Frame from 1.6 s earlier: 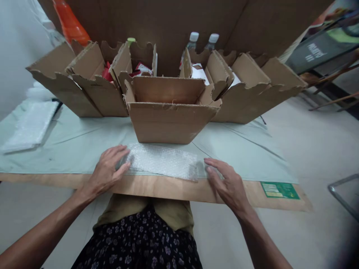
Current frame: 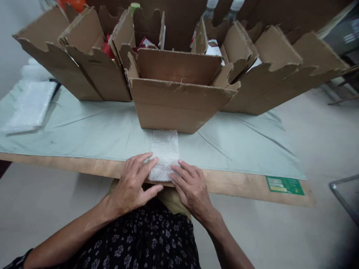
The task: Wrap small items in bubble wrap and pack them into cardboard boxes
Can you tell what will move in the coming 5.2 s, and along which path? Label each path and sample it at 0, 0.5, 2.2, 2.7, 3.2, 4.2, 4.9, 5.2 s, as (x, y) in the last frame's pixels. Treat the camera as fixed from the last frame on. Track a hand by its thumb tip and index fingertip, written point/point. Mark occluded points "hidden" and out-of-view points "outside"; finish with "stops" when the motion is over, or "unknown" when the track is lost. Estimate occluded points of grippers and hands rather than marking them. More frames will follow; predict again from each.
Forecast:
cardboard box with rice cracker packet: (178, 90) (178, 90) (183, 91) (182, 96) (181, 86) (169, 121) (194, 102) (200, 98)
bubble wrap sheet: (164, 155) (161, 152) hidden hidden (184, 46) stops
left hand: (158, 180)/(160, 160) (154, 161)/(157, 154) (145, 106)/(145, 99) (150, 112)/(149, 105) (141, 115)/(124, 86) (138, 151)/(126, 124) (162, 135)/(153, 113) (180, 159)/(175, 122)
right hand: (175, 177)/(166, 175) (173, 170)/(167, 164) unknown

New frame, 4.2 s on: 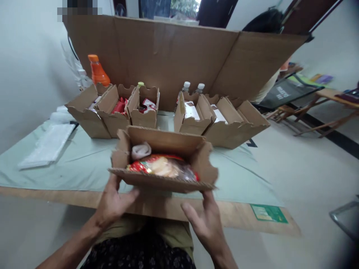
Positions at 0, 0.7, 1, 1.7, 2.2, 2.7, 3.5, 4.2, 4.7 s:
cardboard box with rice cracker packet: (164, 163) (180, 147) (184, 144) (174, 122) (170, 105) stops
cardboard box with maroon and white pouch: (145, 108) (145, 108) (145, 108) (145, 108) (145, 108) (143, 111) (170, 159) (176, 133) (176, 133)
left hand: (140, 183)/(132, 161) (158, 169)/(151, 151) (173, 190)/(168, 158) (159, 151)/(154, 137) (163, 159)/(166, 146) (149, 159)/(152, 158) (141, 174)/(134, 155) (140, 186)/(148, 175) (55, 146)/(56, 146)
right hand: (186, 193)/(194, 173) (196, 176)/(203, 165) (195, 172)/(197, 163) (177, 162)/(176, 152) (169, 146)/(168, 135) (155, 126)/(152, 126) (183, 189)/(187, 174) (187, 172)/(190, 165) unknown

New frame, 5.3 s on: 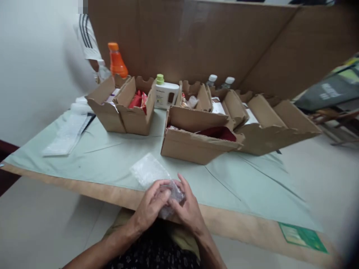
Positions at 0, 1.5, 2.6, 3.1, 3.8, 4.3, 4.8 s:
bubble wrap sheet: (157, 182) (199, 194) (193, 193) (199, 199) (196, 177) (189, 183) (191, 201)
left hand: (164, 188)/(168, 182) (172, 165)/(170, 166) (163, 213)/(174, 186) (161, 194)/(164, 194) (172, 185)/(180, 174) (162, 174)/(157, 166) (172, 170)/(176, 164)
right hand: (170, 193)/(175, 173) (218, 179)/(212, 176) (211, 235)/(202, 213) (217, 217)/(215, 205) (197, 192)/(197, 178) (202, 186)/(202, 181) (193, 222)/(196, 203)

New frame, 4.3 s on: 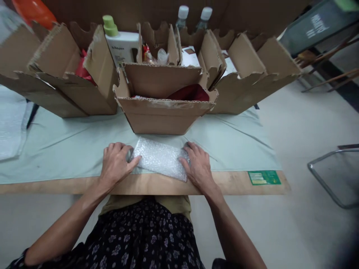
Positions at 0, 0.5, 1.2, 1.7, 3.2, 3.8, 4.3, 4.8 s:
bubble wrap sheet: (161, 158) (161, 172) (159, 170) (157, 163) (157, 169) (169, 176) hidden hidden
left hand: (138, 154)/(132, 147) (148, 148)/(151, 140) (147, 187)/(154, 181) (144, 173)/(146, 168) (146, 174)/(141, 152) (152, 184)/(165, 165) (149, 150)/(152, 136) (148, 148)/(154, 146)
right hand: (182, 156)/(182, 151) (172, 192)/(175, 174) (175, 196)/(181, 176) (164, 172)/(163, 160) (162, 174)/(165, 167) (172, 176)/(169, 166) unknown

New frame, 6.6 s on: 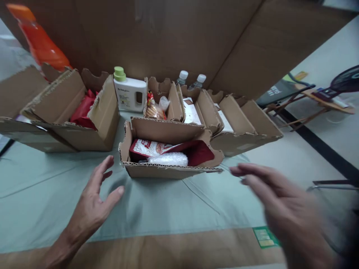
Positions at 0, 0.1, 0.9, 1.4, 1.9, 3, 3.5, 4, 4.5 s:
cardboard box with maroon and white pouch: (168, 149) (167, 152) (273, 146) (220, 176) (108, 192) (111, 165) (100, 165) (93, 166) (116, 129)
left hand: (121, 185)/(112, 160) (136, 180)/(121, 154) (163, 255)/(118, 159) (139, 250)/(103, 197) (108, 259)/(76, 242) unknown
right hand: (240, 174)/(231, 162) (200, 178)/(200, 164) (271, 247)/(262, 191) (274, 241)/(260, 194) (150, 177)/(152, 154) (139, 158)/(140, 139) (131, 171)/(134, 143) (127, 179)/(131, 146) (149, 152)/(146, 143)

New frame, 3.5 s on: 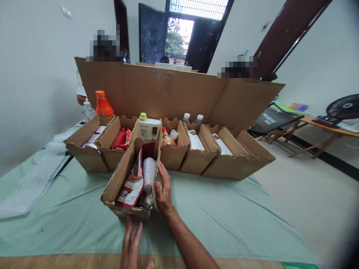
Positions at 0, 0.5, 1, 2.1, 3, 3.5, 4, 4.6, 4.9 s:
cardboard box with maroon and white pouch: (135, 178) (131, 178) (142, 154) (149, 137) stops
cardboard box with red snack bags: (117, 141) (117, 141) (117, 141) (122, 161) (151, 201) (170, 171) (168, 172) (183, 168) (185, 166)
right hand: (156, 183)/(157, 164) (154, 188)/(155, 166) (166, 173)/(161, 166) (167, 171)/(164, 168) unknown

